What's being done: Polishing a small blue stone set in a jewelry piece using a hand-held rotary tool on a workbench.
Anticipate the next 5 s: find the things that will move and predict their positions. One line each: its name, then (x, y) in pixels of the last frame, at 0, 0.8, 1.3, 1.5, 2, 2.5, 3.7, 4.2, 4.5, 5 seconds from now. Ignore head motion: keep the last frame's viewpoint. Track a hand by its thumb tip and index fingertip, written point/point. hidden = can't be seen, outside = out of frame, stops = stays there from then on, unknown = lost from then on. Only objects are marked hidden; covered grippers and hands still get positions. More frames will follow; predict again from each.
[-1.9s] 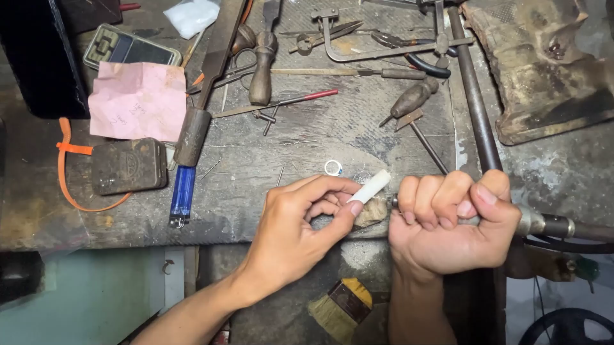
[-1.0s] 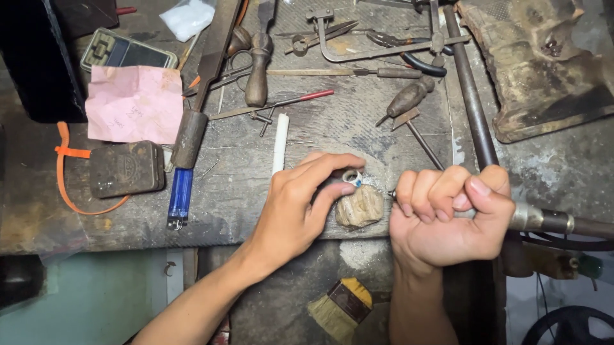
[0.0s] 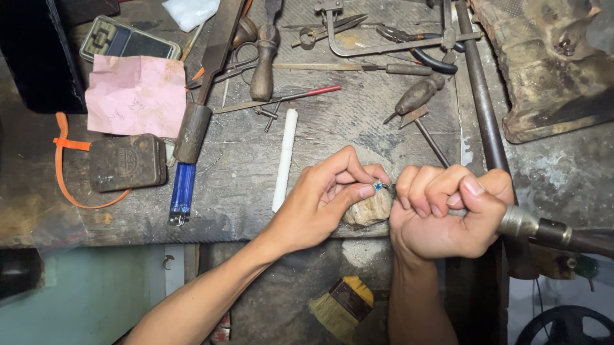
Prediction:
silver ring with blue stone: (377, 185) (377, 183) (377, 184) (377, 183) (376, 184) (374, 183) (369, 184) (365, 181) (359, 180) (330, 170)
silver rotary tool handpiece: (462, 209) (456, 204) (456, 204) (452, 202) (477, 214) (501, 227) (504, 222) stops
left hand: (370, 187)/(357, 192) (370, 187)/(355, 188) (372, 188)/(354, 189) (372, 185)/(352, 188) (372, 186)/(358, 191) (369, 185)/(367, 175) (369, 192)/(369, 183) (368, 195)/(346, 194) (373, 198)/(362, 166) (347, 180)/(337, 153)
right hand: (467, 183)/(463, 206) (451, 182)/(453, 204) (450, 181)/(454, 203) (448, 182)/(446, 202) (482, 195)/(479, 214) (511, 205)/(500, 222) (523, 201)/(508, 223) (521, 199)/(507, 223) (523, 199)/(507, 223) (526, 200)/(508, 223)

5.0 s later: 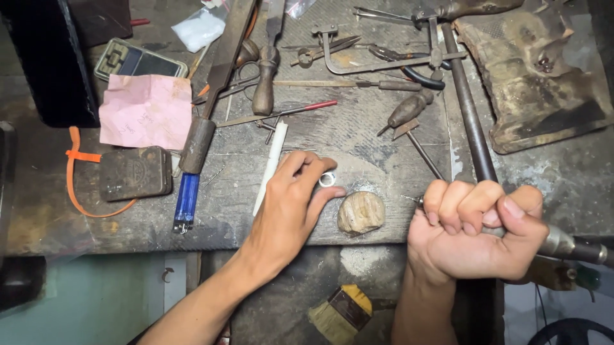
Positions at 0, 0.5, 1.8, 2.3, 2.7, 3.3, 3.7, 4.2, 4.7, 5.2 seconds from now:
white wax stick: (271, 167) (284, 166) (259, 166) stops
silver ring with blue stone: (327, 179) (326, 180) (346, 184) (358, 194) (372, 194) stops
silver rotary tool handpiece: (489, 225) (488, 226) (452, 210) (450, 209) (448, 214) stops
left hand: (343, 189)/(334, 163) (297, 158)/(288, 140) (352, 190)/(352, 181) (373, 202)/(350, 199) (366, 202)/(367, 196) (365, 195)/(348, 202) (365, 194)/(356, 199) (364, 192)/(355, 199) (364, 191)/(360, 199) (364, 192)/(348, 197)
right hand: (507, 206)/(493, 227) (506, 207)/(491, 226) (461, 181)/(450, 208) (460, 184)/(448, 209) (464, 188)/(447, 216) (465, 192)/(448, 215) (462, 192)/(450, 214) (460, 190)/(449, 214) stops

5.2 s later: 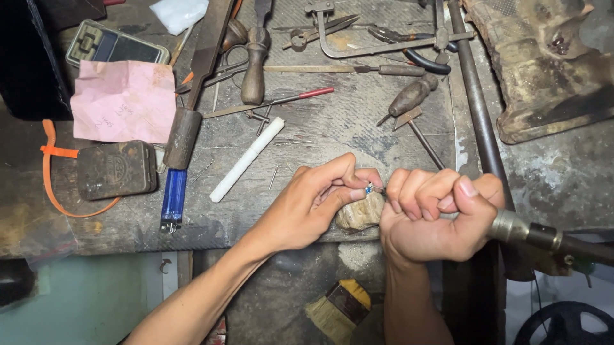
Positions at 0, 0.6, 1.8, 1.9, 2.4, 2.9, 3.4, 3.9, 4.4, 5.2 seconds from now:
silver rotary tool handpiece: (449, 213) (449, 210) (448, 207) (451, 210) (457, 214) (449, 213) (445, 206) (446, 204) stops
right hand: (461, 185)/(451, 211) (460, 181)/(452, 208) (454, 177)/(449, 203) (462, 179)/(452, 208) (466, 186)/(458, 210) (455, 184)/(452, 208) (443, 176)/(445, 202) (444, 174)/(446, 199) stops

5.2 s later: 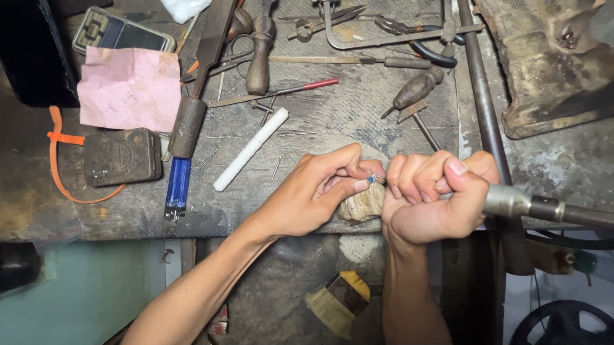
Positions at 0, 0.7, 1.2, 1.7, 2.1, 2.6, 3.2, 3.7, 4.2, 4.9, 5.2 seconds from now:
white wax stick: (250, 149) (250, 149) (250, 149) (250, 149) (250, 149) (250, 149) (336, 186) (287, 162) (246, 153) stops
silver ring with blue stone: (371, 178) (368, 180) (326, 181) (318, 178) (318, 178) (318, 178) (318, 178) (318, 178) (328, 180) (370, 182) (371, 180)
silver rotary tool handpiece: (451, 194) (488, 213) (530, 232) (513, 249) (519, 237) (491, 224) (447, 188) (450, 183) (464, 174) (477, 169) (466, 172)
left hand: (366, 180)/(346, 184) (363, 179)/(354, 184) (317, 192)/(335, 180) (432, 268)/(430, 233) (382, 284)/(334, 293) (274, 169)/(256, 142) (332, 197)/(336, 190) (289, 174)/(285, 162) (332, 190)/(342, 163) (365, 188)/(361, 190) (368, 183)/(349, 188)
right hand: (451, 164)/(448, 189) (504, 182)/(485, 214) (574, 194)/(543, 224) (540, 201)/(515, 240) (551, 198)/(529, 234) (517, 185)/(499, 222) (430, 185)/(467, 170) (439, 179)/(468, 165) (456, 173)/(482, 154) (445, 173)/(471, 139) (430, 175)/(456, 154)

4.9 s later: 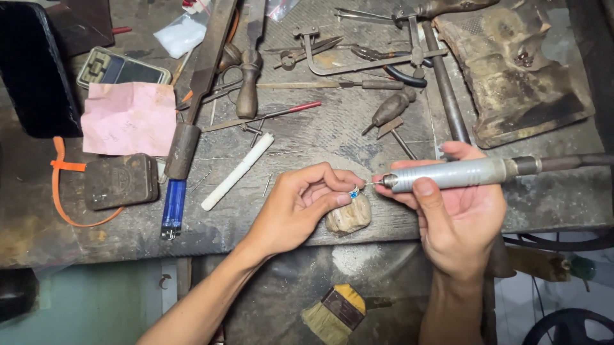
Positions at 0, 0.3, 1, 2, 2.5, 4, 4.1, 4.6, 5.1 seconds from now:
silver rotary tool handpiece: (447, 175) (438, 179) (429, 188) (425, 194) stops
left hand: (348, 198)/(345, 200) (349, 193)/(333, 199) (347, 193)/(333, 200) (342, 190)/(331, 201) (347, 190)/(327, 200) stops
right hand: (418, 180)/(440, 148) (405, 182)/(428, 162) (395, 186)/(421, 173) (380, 190)/(394, 176) (378, 188)/(391, 176) (377, 186)/(388, 177) stops

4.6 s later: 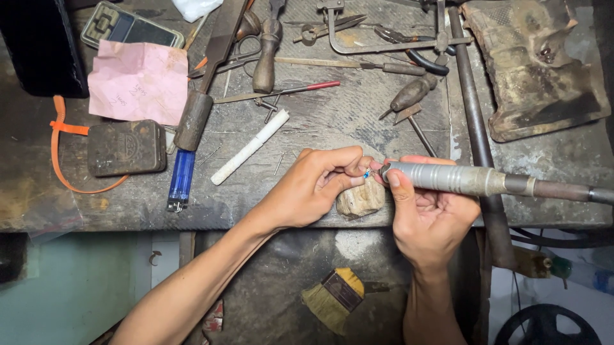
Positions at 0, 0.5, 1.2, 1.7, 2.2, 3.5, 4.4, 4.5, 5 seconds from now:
silver rotary tool handpiece: (443, 178) (443, 179) (444, 179) (443, 179) (467, 190) (455, 200) (444, 197) stops
left hand: (363, 174)/(341, 182) (361, 173)/(340, 181) (366, 174)/(342, 182) (365, 174)/(341, 181) (365, 176)/(348, 183) (362, 179)/(371, 170) (364, 183)/(359, 184) (363, 183)/(360, 183) (364, 179)/(353, 183)
right hand: (395, 172)/(404, 163) (393, 172)/(403, 163) (391, 172)/(403, 163) (389, 172)/(402, 161) (418, 170)/(427, 166) (489, 168)/(448, 202) (465, 170)/(443, 192) (464, 170)/(443, 194) (452, 161)/(440, 191)

